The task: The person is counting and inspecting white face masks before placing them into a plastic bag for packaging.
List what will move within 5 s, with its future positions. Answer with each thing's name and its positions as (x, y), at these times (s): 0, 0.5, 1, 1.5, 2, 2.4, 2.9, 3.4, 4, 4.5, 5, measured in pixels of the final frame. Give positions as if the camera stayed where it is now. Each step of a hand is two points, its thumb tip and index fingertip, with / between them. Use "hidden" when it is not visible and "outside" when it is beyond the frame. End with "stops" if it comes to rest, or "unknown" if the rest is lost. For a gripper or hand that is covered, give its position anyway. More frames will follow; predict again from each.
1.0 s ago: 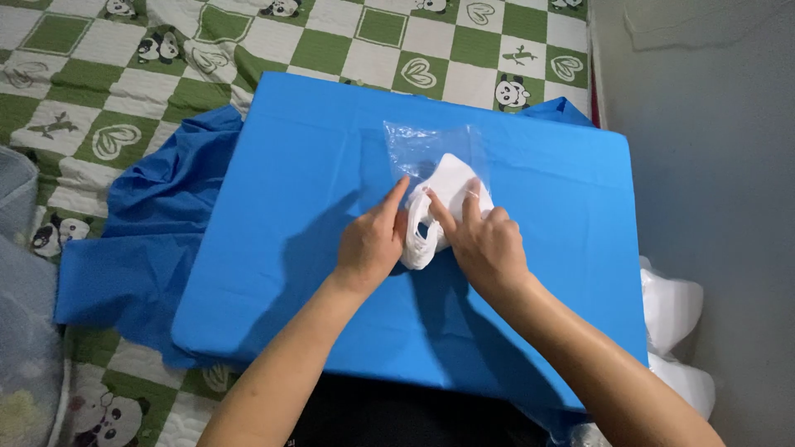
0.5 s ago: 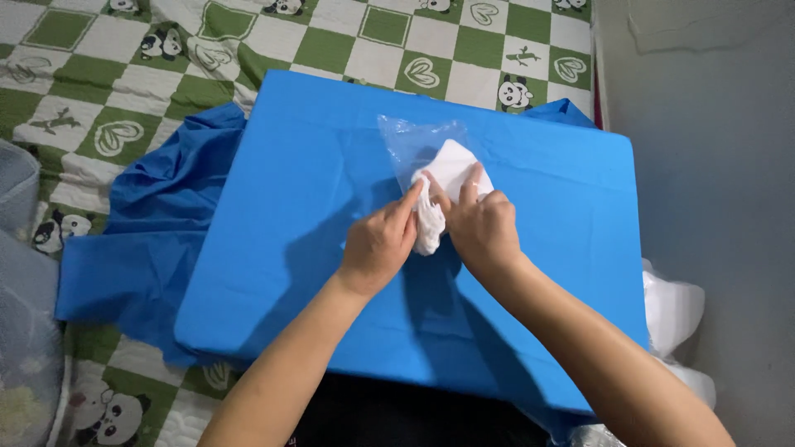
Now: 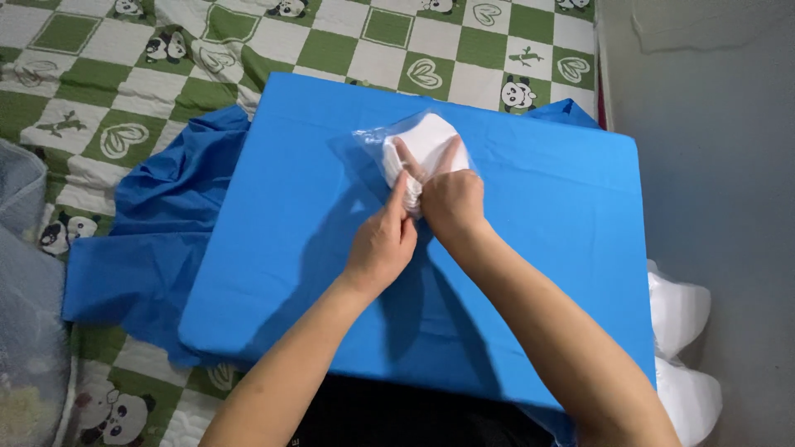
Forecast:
stack of white face masks: (425, 155) (416, 157) (460, 182) (462, 184) (466, 191) (467, 193) (468, 188) (476, 194) (478, 205) (484, 216) (483, 218)
clear plastic bag: (412, 161) (410, 168) (457, 191) (457, 196) (457, 202) (460, 205) (457, 202) (465, 208) (468, 219) (473, 231) (471, 236)
left hand: (404, 221)/(397, 172) (401, 228)/(388, 166) (421, 242)/(427, 232) (440, 235)/(411, 179) (453, 242)/(455, 198) (445, 233)/(450, 184) (440, 224)/(462, 190) (446, 228)/(467, 195) (449, 234)/(473, 201) (453, 266)/(473, 226) (447, 262)/(467, 234)
right hand: (426, 178)/(392, 150) (419, 182)/(398, 152) (466, 233)/(462, 196) (466, 245)/(469, 207) (459, 281)/(469, 250) (474, 273)/(484, 249) (481, 232)/(477, 203) (503, 247)/(489, 215) (439, 330)/(448, 286) (488, 337)/(489, 304) (504, 327)/(504, 296)

